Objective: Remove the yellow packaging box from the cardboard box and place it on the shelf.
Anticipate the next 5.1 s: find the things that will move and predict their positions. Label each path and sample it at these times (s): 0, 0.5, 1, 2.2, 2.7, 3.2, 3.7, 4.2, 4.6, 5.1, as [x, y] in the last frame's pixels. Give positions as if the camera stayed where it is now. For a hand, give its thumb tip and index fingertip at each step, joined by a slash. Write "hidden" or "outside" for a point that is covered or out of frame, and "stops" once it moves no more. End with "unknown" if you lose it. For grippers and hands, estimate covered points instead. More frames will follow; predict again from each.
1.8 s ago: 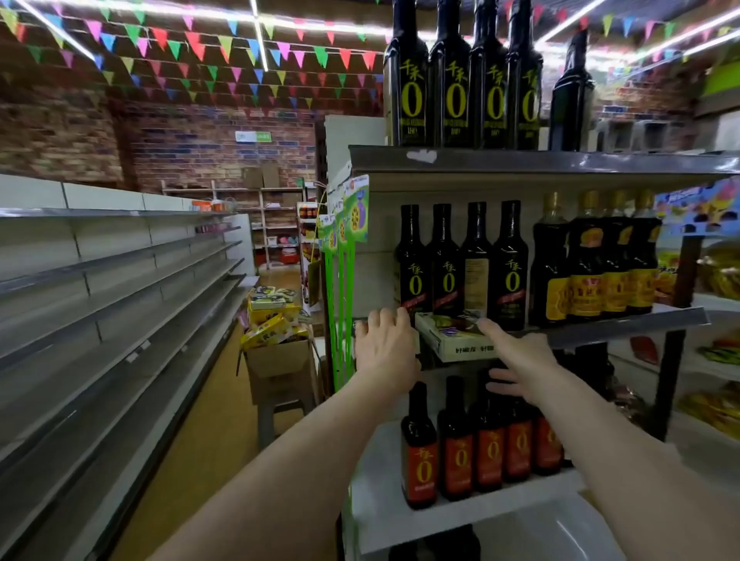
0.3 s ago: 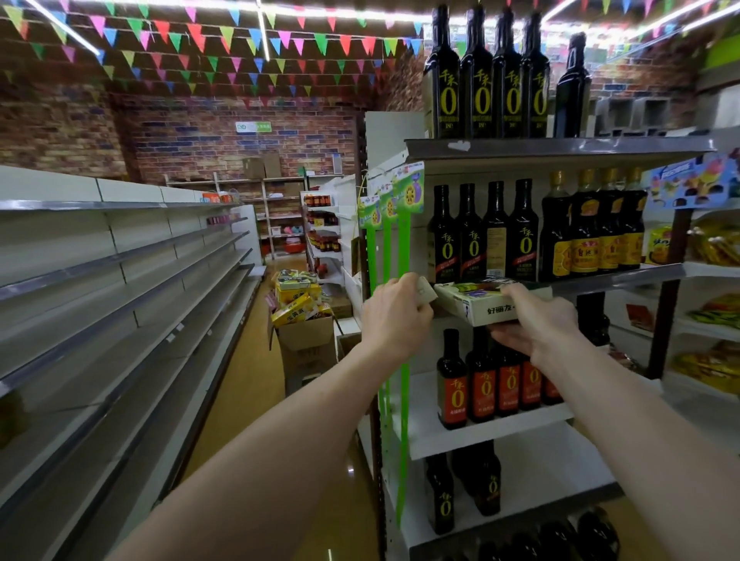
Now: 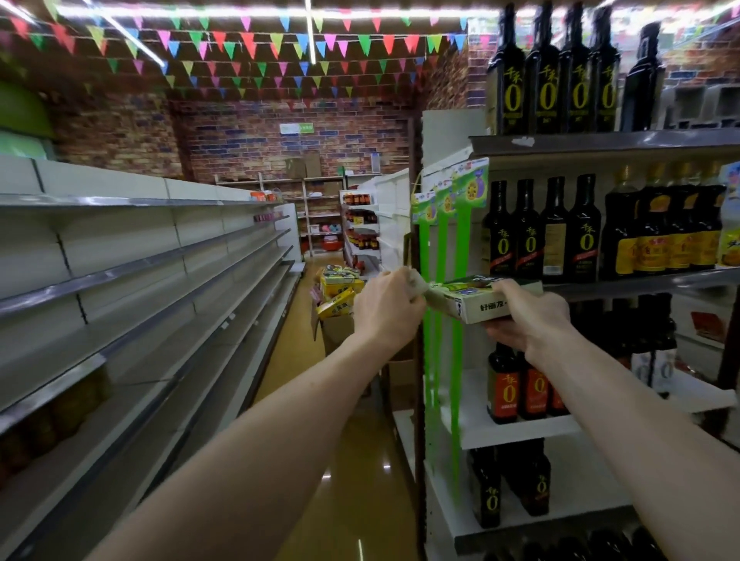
dark green matcha pie box: [414, 283] [306, 287] [304, 278] [319, 266] [331, 257] stops
dark green matcha pie box: [480, 297] [360, 302] [337, 292] [334, 268] [342, 259] [344, 261] [341, 265] stops
left hand: [417, 295]/[411, 284] [307, 293]/[302, 286] [306, 279]/[302, 272] [317, 263]/[317, 255] [330, 255]/[330, 248] [332, 259]/[335, 254] [333, 265]/[337, 259] [334, 261]/[335, 257] [320, 267]/[320, 265] [331, 305]/[329, 309]
right hand: [492, 283]/[501, 294] [365, 287]/[377, 293] [338, 281]/[349, 285] [334, 264]/[341, 266] [341, 256]/[348, 258] [342, 259]/[348, 262] [341, 268]/[344, 270] [342, 270]/[344, 270] [350, 271]/[355, 273] [344, 292]/[354, 291]

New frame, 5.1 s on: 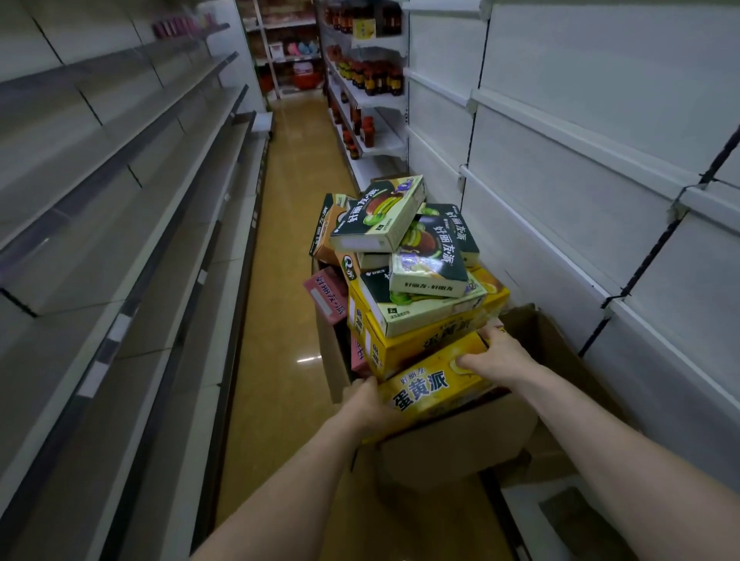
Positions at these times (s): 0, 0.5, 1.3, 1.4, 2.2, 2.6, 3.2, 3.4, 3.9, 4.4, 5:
yellow egg-yolk pie box: [430, 384] [433, 380] [326, 388] [286, 376] outside outside outside hidden hidden hidden hidden
left hand: [409, 418]/[391, 396] [388, 432]/[378, 383] [255, 416]/[257, 349] [200, 404]/[206, 336] outside unknown
right hand: [452, 360]/[476, 333] [457, 357]/[476, 346] [369, 347]/[405, 339] [329, 325]/[369, 322] outside outside outside outside unknown

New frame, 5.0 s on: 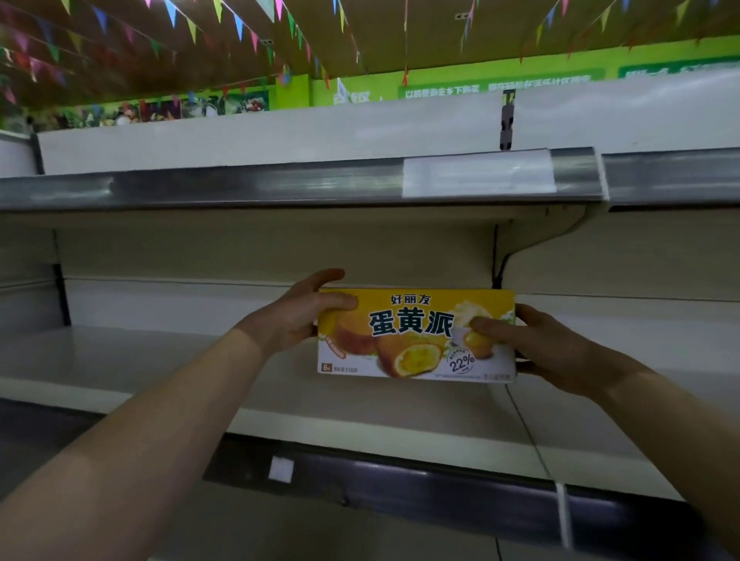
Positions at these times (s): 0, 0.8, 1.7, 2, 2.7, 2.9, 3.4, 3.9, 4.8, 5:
yellow egg-yolk pie box: [416, 335] [327, 331] [328, 327] [321, 324] stops
left hand: [357, 303]/[350, 273] [274, 307]/[278, 282] [285, 329]/[268, 284] [295, 336]/[295, 274] [300, 329]/[304, 279] [337, 339]/[343, 306] outside unknown
right hand: [474, 324]/[474, 311] [355, 338]/[358, 310] [358, 335]/[396, 288] [342, 327]/[338, 280] [330, 343]/[327, 308] [354, 362]/[357, 331] outside unknown

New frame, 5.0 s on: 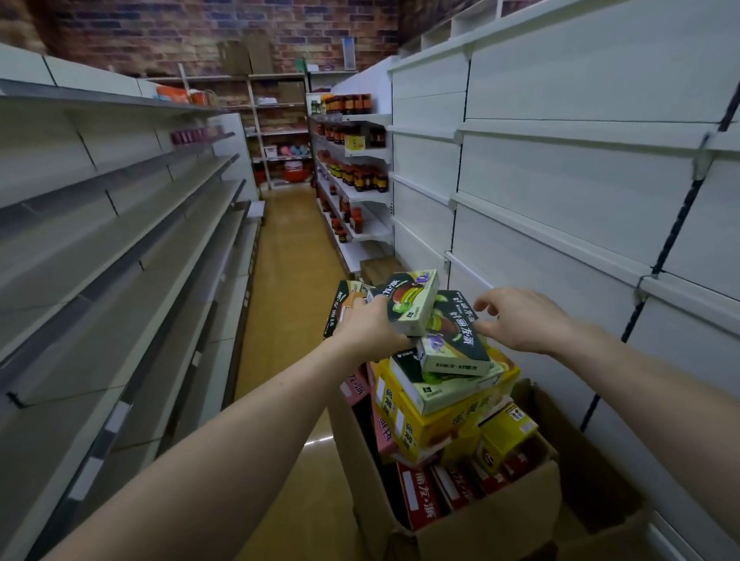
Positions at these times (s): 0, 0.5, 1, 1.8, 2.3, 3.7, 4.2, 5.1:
dark green matcha pie box: [407, 301] [410, 290] [411, 284] [426, 290] [370, 265] hidden hidden hidden
dark green matcha pie box: [451, 335] [451, 335] [451, 335] [457, 335] [413, 279] hidden hidden hidden
left hand: [408, 339]/[387, 303] [399, 299]/[385, 311] [407, 295]/[392, 310] [416, 304]/[410, 312] [359, 285]/[357, 291] unknown
right hand: [468, 319]/[471, 305] [418, 299]/[427, 308] [419, 299]/[424, 297] [450, 327]/[464, 327] [408, 287]/[411, 257] unknown

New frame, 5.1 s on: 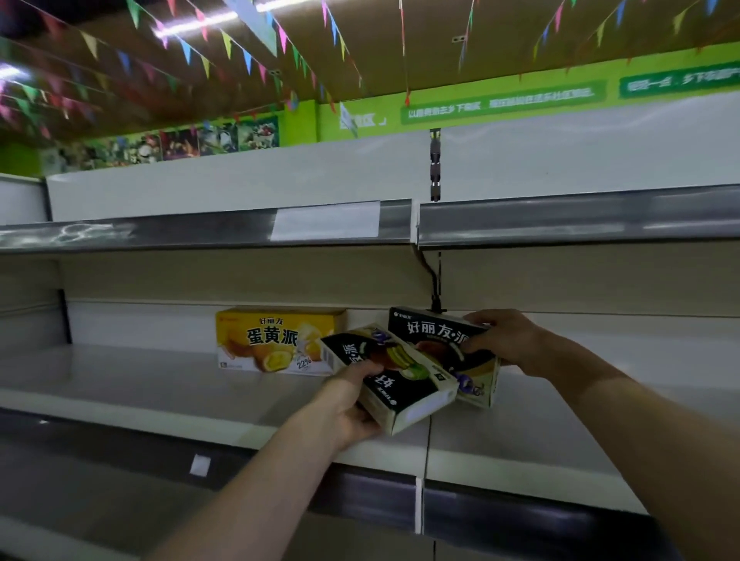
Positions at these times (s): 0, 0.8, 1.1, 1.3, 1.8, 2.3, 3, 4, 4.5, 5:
dark green matcha pie box: [390, 375] [386, 368] [384, 367] [383, 367] [404, 356] [415, 358] [412, 354] [395, 348] stops
dark green matcha pie box: [447, 353] [409, 336] [408, 336] [408, 340] [408, 340] [408, 340] hidden hidden hidden hidden
left hand: [391, 376]/[390, 379] [386, 370]/[385, 374] [388, 372]/[387, 372] [389, 375]/[387, 374] [392, 349]/[403, 352] [378, 350]/[374, 330] [384, 365]/[381, 307] [351, 349]/[364, 302] [359, 346]/[366, 301] [370, 363]/[377, 325]
right hand: [463, 352]/[457, 332] [432, 336]/[431, 315] [433, 327]/[436, 309] [438, 325]/[445, 299] [433, 328]/[438, 350] [461, 365]/[461, 370] [436, 372]/[441, 321] [417, 358]/[431, 304] [422, 337]/[416, 305] [415, 366]/[399, 347]

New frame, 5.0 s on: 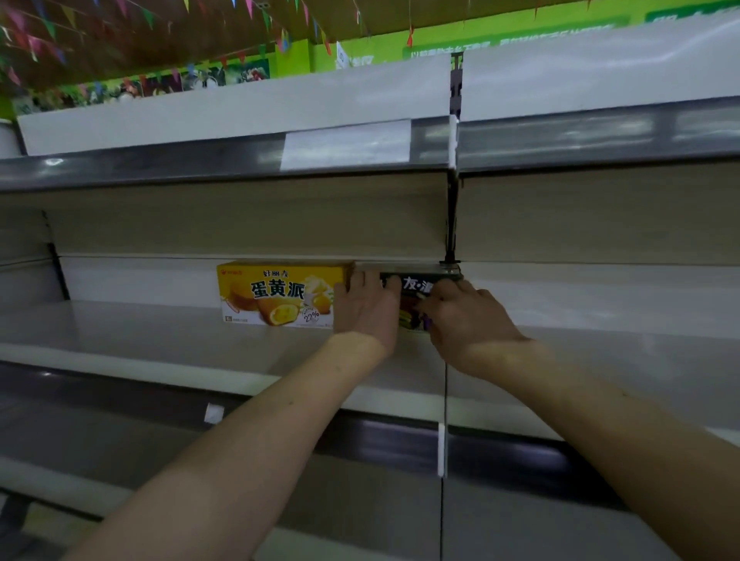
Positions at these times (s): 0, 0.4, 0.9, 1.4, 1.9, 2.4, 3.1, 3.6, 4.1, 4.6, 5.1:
left hand: [383, 313]/[389, 275] [483, 354]/[487, 319] unknown
right hand: [431, 316]/[414, 297] [547, 371]/[538, 349] unknown

